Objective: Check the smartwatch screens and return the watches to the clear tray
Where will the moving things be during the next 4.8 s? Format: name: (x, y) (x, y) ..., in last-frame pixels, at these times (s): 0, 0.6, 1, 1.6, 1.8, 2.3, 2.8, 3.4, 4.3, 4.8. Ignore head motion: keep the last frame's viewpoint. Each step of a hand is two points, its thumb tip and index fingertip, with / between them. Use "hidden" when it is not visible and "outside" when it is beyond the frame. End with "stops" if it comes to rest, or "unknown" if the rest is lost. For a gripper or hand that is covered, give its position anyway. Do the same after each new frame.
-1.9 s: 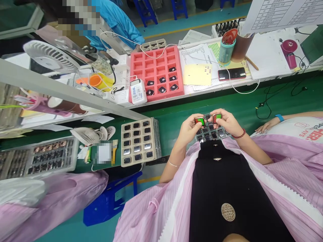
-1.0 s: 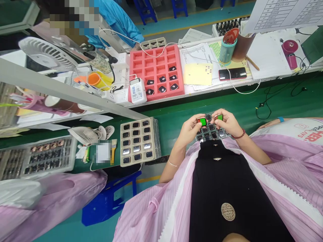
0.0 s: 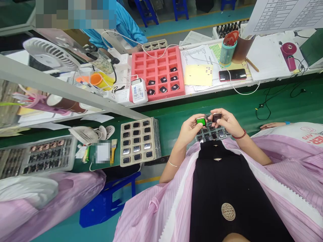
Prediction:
smartwatch with rose-gold case: (201, 122) (199, 121) (198, 119) (196, 114) (204, 118) (201, 120) (202, 122) (201, 123) (200, 121) (201, 135)
smartwatch with rose-gold case: (217, 118) (214, 117) (214, 117) (221, 109) (215, 114) (217, 118) (216, 118) (216, 120) (217, 120) (217, 116)
left hand: (205, 124)/(205, 116) (204, 124)/(203, 116) (205, 126)/(200, 111) (190, 111)/(205, 114) (200, 116)/(205, 113) (205, 122)/(203, 112) (205, 124)/(205, 116) (204, 122)/(204, 117) (205, 124)/(204, 115) (193, 143)/(213, 125)
right hand: (215, 122)/(211, 113) (213, 123)/(209, 112) (212, 124)/(210, 108) (227, 105)/(211, 110) (219, 112)/(210, 110) (211, 122)/(211, 114) (211, 123)/(210, 116) (213, 120)/(210, 117) (212, 128)/(211, 118) (216, 119)/(212, 111)

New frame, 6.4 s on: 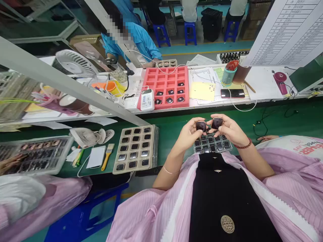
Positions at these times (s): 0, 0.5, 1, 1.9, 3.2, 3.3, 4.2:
smartwatch with rose-gold case: (217, 123) (224, 124) (233, 124) (217, 127) (215, 129) (214, 129) (212, 129)

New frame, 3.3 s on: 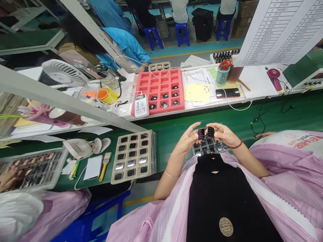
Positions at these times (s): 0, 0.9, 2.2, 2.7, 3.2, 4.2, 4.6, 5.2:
smartwatch with rose-gold case: hidden hidden (195, 142) (200, 133) (198, 133) (197, 135) stops
smartwatch with rose-gold case: hidden hidden (202, 140) (211, 131) (209, 131) (210, 133) stops
left hand: (199, 134)/(201, 123) (203, 134)/(202, 129) (198, 142)/(197, 141) (199, 133)/(202, 126) (198, 135)/(199, 128) (201, 136)/(200, 132) stops
right hand: (213, 135)/(207, 126) (209, 134)/(206, 127) (200, 140)/(201, 139) (214, 132)/(207, 127) (211, 133)/(205, 126) (208, 134)/(205, 130) stops

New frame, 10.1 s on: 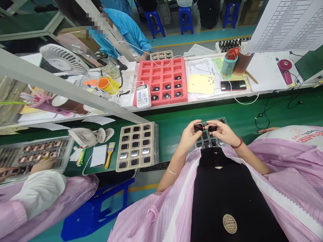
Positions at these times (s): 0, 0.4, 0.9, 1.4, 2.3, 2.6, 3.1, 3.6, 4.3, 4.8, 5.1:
left hand: (203, 132)/(202, 121) (204, 132)/(203, 122) (204, 133)/(204, 122) (205, 134)/(204, 122) (207, 134)/(205, 124) (207, 134)/(204, 123) (207, 134)/(205, 125) (207, 132)/(205, 129) (202, 128)/(204, 126) (207, 133)/(205, 127) (206, 130)/(206, 128)
right hand: (212, 133)/(206, 124) (212, 133)/(207, 124) (214, 131)/(208, 123) (214, 131)/(209, 121) (212, 133)/(206, 125) (213, 135)/(207, 124) (213, 134)/(207, 125) (214, 133)/(208, 127) (214, 132)/(212, 129) stops

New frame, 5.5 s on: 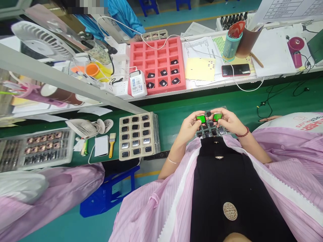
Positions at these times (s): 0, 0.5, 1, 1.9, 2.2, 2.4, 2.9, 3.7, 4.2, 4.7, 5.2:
smartwatch with rose-gold case: (201, 119) (202, 120) (200, 120) (199, 112) (203, 116) stops
smartwatch with rose-gold case: (217, 117) (218, 118) (217, 117) (220, 110) (218, 114) (218, 116) stops
left hand: (204, 121)/(205, 114) (205, 122)/(206, 114) (206, 122)/(205, 116) (196, 111)/(203, 110) (207, 121)/(205, 110) (207, 121)/(206, 111) (208, 121)/(207, 112) (208, 120)/(206, 113) (208, 121)/(206, 113) (206, 117)/(205, 114) (207, 120)/(206, 114)
right hand: (217, 123)/(210, 113) (215, 125)/(211, 116) (217, 123)/(210, 112) (223, 109)/(211, 109) (213, 121)/(212, 109) (212, 121)/(211, 112) (213, 121)/(212, 112) (213, 121)/(212, 112) (215, 117)/(212, 113) (214, 120)/(212, 113) (215, 119)/(212, 114)

